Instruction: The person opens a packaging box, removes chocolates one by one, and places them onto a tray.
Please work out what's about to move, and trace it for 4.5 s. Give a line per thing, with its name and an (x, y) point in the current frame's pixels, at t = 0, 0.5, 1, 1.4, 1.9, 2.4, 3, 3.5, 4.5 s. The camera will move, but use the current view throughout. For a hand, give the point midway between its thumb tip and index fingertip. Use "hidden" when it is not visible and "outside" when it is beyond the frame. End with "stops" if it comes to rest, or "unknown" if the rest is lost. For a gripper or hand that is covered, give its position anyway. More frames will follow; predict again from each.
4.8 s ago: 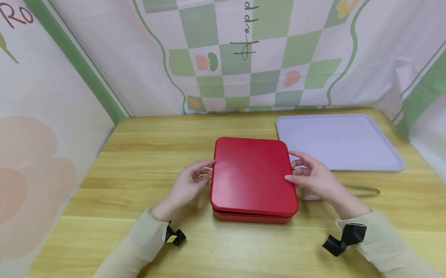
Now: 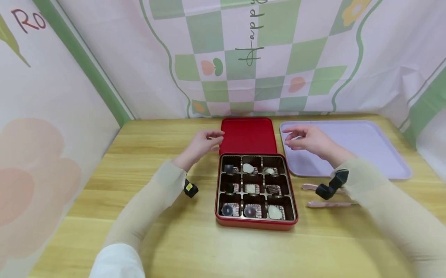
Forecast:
pink-tipped tongs: (341, 197) (341, 197) (341, 197) (341, 197) (341, 197) (340, 197) (340, 198) (338, 196) (328, 165)
left hand: (233, 137) (233, 155) (231, 171) (234, 179) stops
right hand: (293, 137) (298, 155) (312, 168) (325, 182) (349, 197) (354, 197) (356, 200) (356, 198) (338, 167)

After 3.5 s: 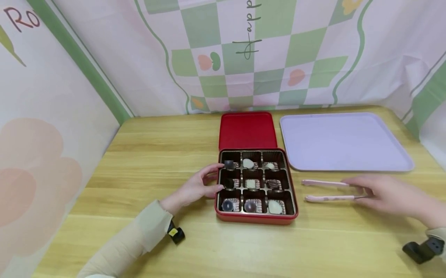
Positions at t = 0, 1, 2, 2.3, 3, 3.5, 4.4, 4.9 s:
pink-tipped tongs: (339, 191) (328, 160) (301, 150) (294, 150) (289, 154) stops
right hand: (358, 193) (339, 162) (309, 152) (301, 153) (295, 156) stops

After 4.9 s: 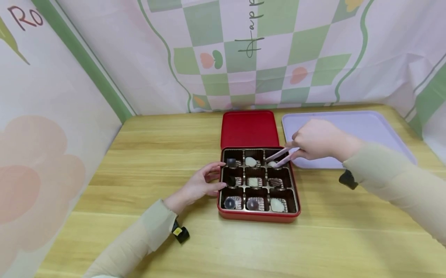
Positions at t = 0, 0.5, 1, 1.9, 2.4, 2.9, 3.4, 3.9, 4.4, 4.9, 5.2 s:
pink-tipped tongs: (290, 152) (297, 150) (303, 143) (323, 130) (319, 123) (316, 123) (319, 121) (319, 125) (316, 137) (308, 157) (308, 160)
small round white chocolate: (272, 164) (271, 161) (271, 149) (294, 128) (295, 122) stops
right hand: (298, 154) (306, 151) (315, 144) (335, 130) (330, 124) (327, 123) (330, 122) (329, 125) (330, 139) (321, 157) (320, 162)

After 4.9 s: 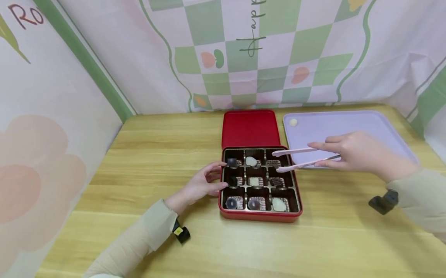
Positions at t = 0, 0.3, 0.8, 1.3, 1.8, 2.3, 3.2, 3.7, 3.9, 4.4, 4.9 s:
pink-tipped tongs: (310, 157) (310, 160) (302, 164) (294, 168) (296, 169) (305, 167) (329, 136) (327, 137) (325, 138) (326, 135) (329, 133)
square brown chocolate: (277, 181) (277, 181) (277, 181) (277, 181) (275, 181) (275, 178) (297, 136) (299, 137) (297, 140) stops
right hand: (323, 157) (321, 162) (309, 165) (301, 167) (304, 170) (314, 168) (344, 137) (338, 139) (335, 140) (339, 136) (341, 133)

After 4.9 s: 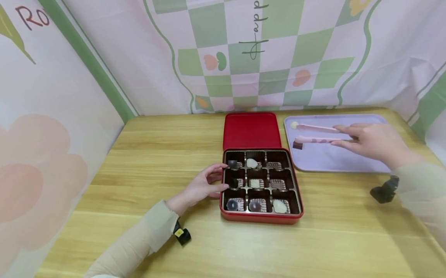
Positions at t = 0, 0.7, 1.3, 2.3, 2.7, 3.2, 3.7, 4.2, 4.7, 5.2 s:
pink-tipped tongs: (330, 135) (320, 150) (314, 179) (303, 190) (299, 193) (301, 193) (309, 190) (314, 175) (333, 155) (336, 154)
large oval white chocolate: (279, 206) (279, 206) (279, 206) (279, 206) (279, 206) (279, 204) (280, 201) (281, 182) (300, 153) (306, 153)
right hand: (342, 136) (334, 152) (326, 179) (311, 188) (307, 192) (311, 191) (321, 190) (327, 177) (348, 157) (350, 157)

